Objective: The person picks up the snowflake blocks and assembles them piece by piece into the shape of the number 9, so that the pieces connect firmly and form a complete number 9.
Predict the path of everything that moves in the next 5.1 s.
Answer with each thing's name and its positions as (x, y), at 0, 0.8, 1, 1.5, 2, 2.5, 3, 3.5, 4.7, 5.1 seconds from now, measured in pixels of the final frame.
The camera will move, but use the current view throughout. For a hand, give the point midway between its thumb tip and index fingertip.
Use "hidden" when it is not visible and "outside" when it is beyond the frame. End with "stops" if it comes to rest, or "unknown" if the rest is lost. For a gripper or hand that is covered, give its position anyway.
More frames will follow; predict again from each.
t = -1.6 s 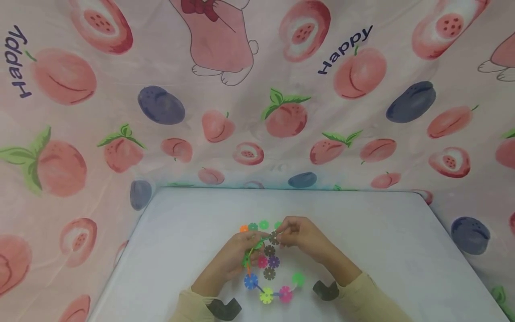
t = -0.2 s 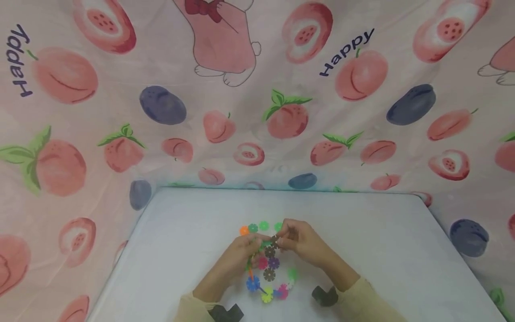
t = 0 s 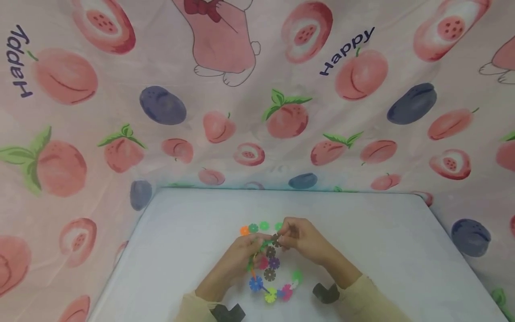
multicolored snowflake block chain: (256, 284) (257, 276) (257, 276) (258, 277) (259, 278) (253, 277) (250, 278) (249, 278) (256, 295) (257, 297)
brown snowflake block: (275, 240) (276, 228) (277, 226) (273, 230) (269, 231) (255, 227) (251, 226) (251, 227) (258, 240) (259, 242)
brown snowflake block: (270, 252) (270, 252) (270, 252) (270, 252) (270, 252) (270, 252) (270, 252) (272, 251) (268, 239) (269, 240)
left hand: (270, 236) (267, 229) (267, 229) (268, 229) (265, 230) (256, 230) (252, 227) (252, 227) (261, 237) (263, 240)
right hand: (281, 239) (282, 228) (283, 227) (280, 231) (275, 232) (281, 228) (271, 251) (276, 250) (273, 241) (273, 243)

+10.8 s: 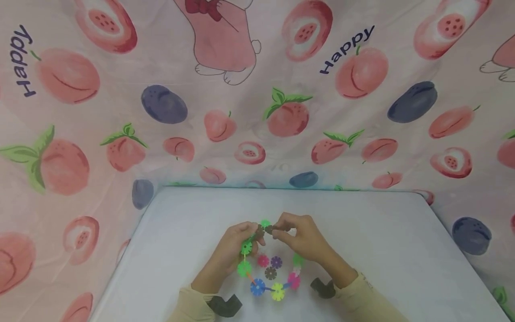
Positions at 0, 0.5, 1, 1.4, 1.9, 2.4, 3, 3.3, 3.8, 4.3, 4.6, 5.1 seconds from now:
multicolored snowflake block chain: (257, 287) (259, 288) (259, 291) (260, 292) (256, 280) (249, 280) (250, 282) (251, 284) (252, 290) (254, 290) (257, 288) (257, 287)
brown snowflake block: (258, 233) (259, 234) (262, 235) (262, 237) (249, 229) hidden hidden hidden (249, 239) hidden hidden hidden
brown snowflake block: (270, 230) (267, 230) (269, 233) (269, 235) (257, 225) (249, 227) (249, 228) (252, 230) (257, 236) stops
white snowflake block: hidden hidden hidden hidden hidden hidden hidden (279, 231) (271, 233) (269, 231) stops
left hand: (263, 229) (264, 228) (265, 231) (266, 233) (250, 227) (252, 227) (252, 228) (254, 229) (260, 235) stops
right hand: (274, 233) (273, 234) (271, 237) (272, 239) (280, 232) (279, 237) (282, 240) (282, 230) (275, 230) (273, 230) stops

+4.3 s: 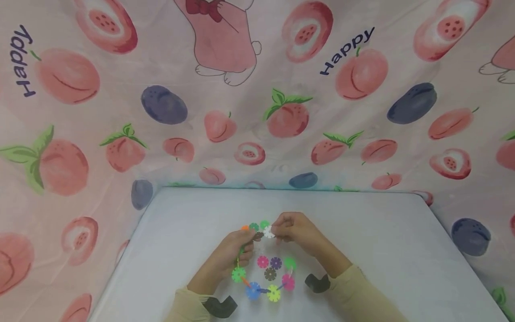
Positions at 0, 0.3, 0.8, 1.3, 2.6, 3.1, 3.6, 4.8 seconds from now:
multicolored snowflake block chain: (253, 291) (257, 289) (257, 288) (257, 288) (258, 290) (256, 292) (259, 291) (271, 277)
white snowflake block: (269, 232) (267, 232) (267, 231) (267, 233) (269, 235) (268, 238) (268, 236) (257, 231)
right hand: (273, 231) (271, 229) (271, 231) (272, 233) (274, 236) (274, 237) (273, 232) (282, 234)

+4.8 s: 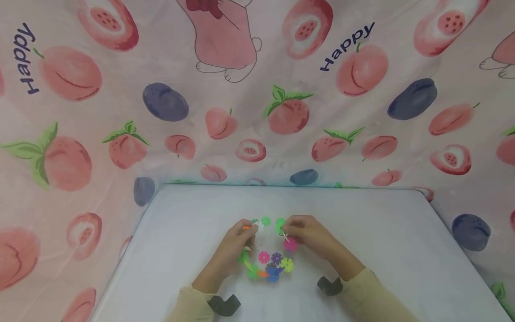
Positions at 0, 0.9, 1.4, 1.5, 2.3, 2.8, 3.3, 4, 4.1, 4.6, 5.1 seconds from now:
multicolored snowflake block chain: (272, 273) (285, 277) (289, 277) (282, 280) (272, 280) (273, 267) (273, 259) (270, 252) (269, 249) (268, 244) (268, 242)
brown snowflake block: (245, 242) (252, 248) (251, 249) (249, 246) (244, 241) (237, 236) (235, 234) (231, 230) (229, 229) (226, 226) (229, 225)
white snowflake block: (258, 227) (259, 236) (259, 236) (257, 233) (251, 229) (243, 223) (239, 221) (233, 217) (231, 216) stops
left hand: (259, 227) (260, 233) (260, 233) (258, 231) (251, 226) (245, 220) (240, 217) (232, 213) (230, 213) (225, 210) (224, 207)
right hand: (283, 230) (284, 225) (284, 225) (284, 227) (286, 226) (290, 217) (292, 215) (289, 214) (286, 216) (283, 216) (283, 220)

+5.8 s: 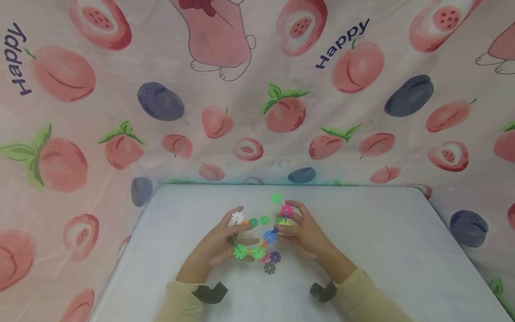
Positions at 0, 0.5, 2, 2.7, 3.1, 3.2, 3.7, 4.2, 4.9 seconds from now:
multicolored snowflake block chain: (270, 236) (271, 234) (266, 233) (263, 232) (260, 232) (260, 233) (261, 235) (258, 234) (254, 230)
brown snowflake block: (232, 233) (226, 225) (239, 199) (237, 198) (236, 196) (238, 195) (243, 197) (239, 196) (233, 194)
white snowflake block: (237, 217) (230, 211) (254, 189) (252, 188) (253, 187) (254, 188) (260, 191) (256, 190) (250, 186)
left hand: (244, 216) (241, 217) (261, 231) (256, 229) (252, 227) (252, 227) (254, 229) (251, 223) (246, 221)
right hand: (283, 213) (286, 212) (278, 226) (278, 223) (281, 219) (281, 221) (278, 226) (277, 225) (282, 223)

